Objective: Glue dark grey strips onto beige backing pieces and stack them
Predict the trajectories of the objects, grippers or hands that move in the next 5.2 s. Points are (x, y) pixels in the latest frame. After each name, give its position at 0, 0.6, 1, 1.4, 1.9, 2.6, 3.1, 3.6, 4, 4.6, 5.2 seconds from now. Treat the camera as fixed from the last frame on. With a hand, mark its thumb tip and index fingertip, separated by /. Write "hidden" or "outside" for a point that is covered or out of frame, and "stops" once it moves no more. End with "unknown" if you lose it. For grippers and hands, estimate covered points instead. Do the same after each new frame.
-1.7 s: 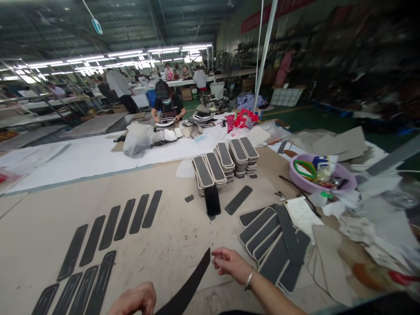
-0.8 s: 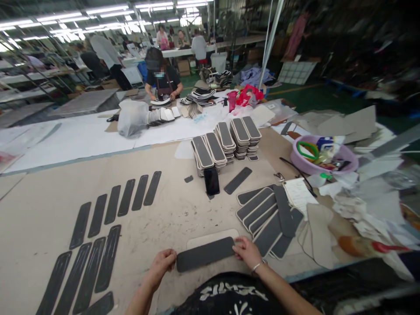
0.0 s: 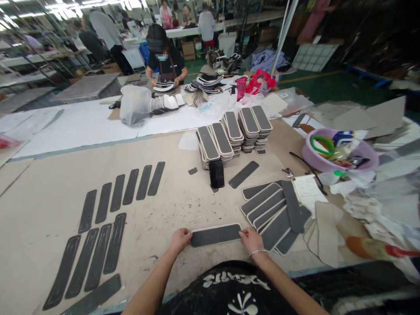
left hand: (190, 235)/(191, 239) (192, 235)/(192, 236) (193, 233)/(192, 235) (194, 232)/(192, 236) (193, 233)/(192, 236) (194, 233)/(192, 235) (193, 233)/(191, 233) (213, 229)/(214, 227) (215, 228)/(216, 230) (215, 227)/(216, 230) (191, 239)/(189, 246)

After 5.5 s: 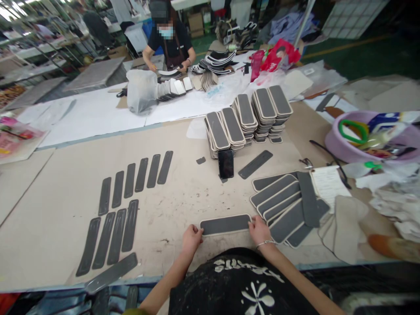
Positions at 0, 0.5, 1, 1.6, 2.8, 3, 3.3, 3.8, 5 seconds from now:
left hand: (200, 229)/(197, 232) (200, 229)/(197, 232) (212, 239)/(219, 230) (217, 237)/(225, 228) (217, 237)/(226, 229) (216, 237)/(225, 230) (228, 241)/(229, 226) (209, 242)/(210, 227) (228, 225)/(233, 216)
right hand: (250, 223)/(251, 220) (250, 222)/(251, 220) (250, 222)/(251, 220) (251, 223)/(251, 219) (227, 244)/(222, 224) (237, 238)/(234, 220) (239, 238)/(237, 220) (239, 237)/(237, 219) (240, 220)/(237, 212)

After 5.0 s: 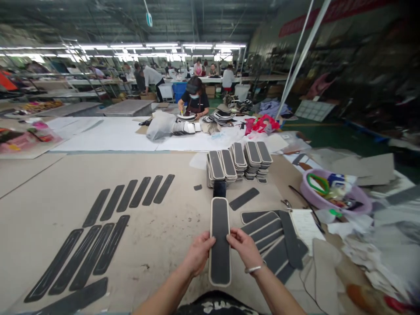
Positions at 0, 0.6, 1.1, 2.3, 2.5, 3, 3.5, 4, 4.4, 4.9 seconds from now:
dark grey strip: (220, 240) (229, 242) (236, 252) (209, 252) (204, 256) (206, 256) stops
beige backing piece: (220, 240) (229, 242) (236, 252) (209, 252) (204, 256) (206, 256) stops
left hand: (217, 238)/(223, 233) (226, 239)/(229, 234) (234, 246)/(237, 245) (188, 255)/(189, 248) (183, 257)/(185, 253) (187, 257)/(189, 259) (187, 256)/(189, 260) (178, 262)/(180, 258) (180, 267)/(184, 267) (181, 273)/(186, 271)
right hand: (228, 236)/(226, 233) (231, 240)/(234, 240) (240, 223)/(237, 217) (227, 246)/(229, 235) (220, 252)/(217, 241) (204, 250)/(204, 252) (206, 251)/(204, 252) (206, 247)/(205, 249) (196, 255)/(194, 247) (191, 262)/(192, 256)

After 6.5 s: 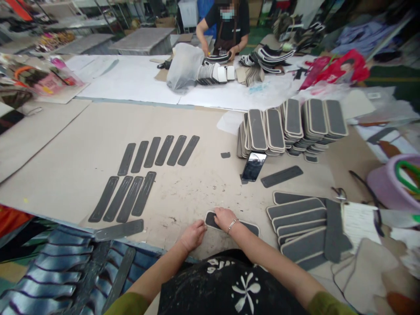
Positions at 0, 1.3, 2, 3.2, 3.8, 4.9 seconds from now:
dark grey strip: (232, 226) (237, 224) (236, 222) (231, 225) (223, 220) (227, 221)
beige backing piece: (232, 226) (237, 224) (236, 222) (231, 225) (223, 220) (227, 221)
left hand: (204, 231)/(207, 233) (221, 228)/(223, 227) (233, 213)/(232, 215) unknown
right hand: (216, 219)/(215, 215) (243, 228)/(243, 222) (241, 222)/(242, 223) (236, 225)/(238, 226) (245, 217)/(246, 211) (250, 216)/(252, 215)

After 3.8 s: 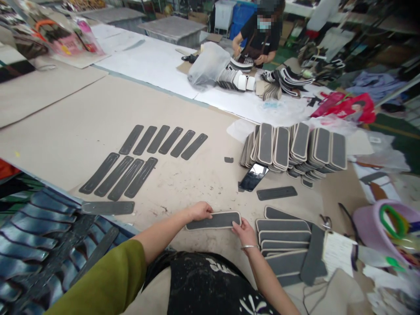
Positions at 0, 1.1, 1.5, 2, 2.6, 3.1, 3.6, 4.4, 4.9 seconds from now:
dark grey strip: (213, 220) (216, 222) (216, 222) (213, 221) (208, 219) (196, 226) (198, 223) (214, 219) (214, 221)
left hand: (210, 217)/(211, 216) (209, 236)/(216, 226) (209, 236)/(216, 227) (207, 237)/(211, 233) (193, 230)/(200, 225) (192, 231)/(197, 228) (192, 230)/(198, 226) (194, 227)/(205, 220) (194, 226)/(205, 221)
right hand: (235, 223)/(237, 217) (240, 223)/(241, 222) (241, 223)/(243, 221) (213, 231)/(210, 226) (230, 225)/(228, 222) (194, 245)/(195, 244) (196, 238)/(197, 239) (239, 219)/(239, 218) (238, 223)/(241, 219)

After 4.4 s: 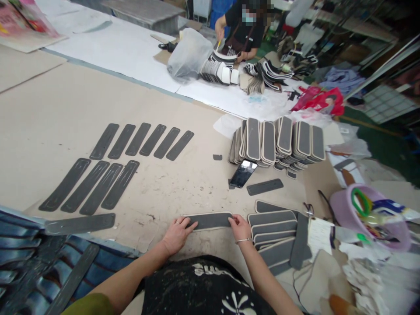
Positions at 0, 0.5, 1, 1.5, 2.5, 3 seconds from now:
left hand: (185, 232)/(197, 223) (185, 232)/(197, 224) (186, 231)/(197, 225) (200, 237)/(208, 226) stops
right hand: (231, 218)/(232, 216) (231, 222)/(233, 217) (231, 222)/(233, 216) (231, 222)/(233, 216) (232, 221)/(233, 222) (200, 237)/(203, 217)

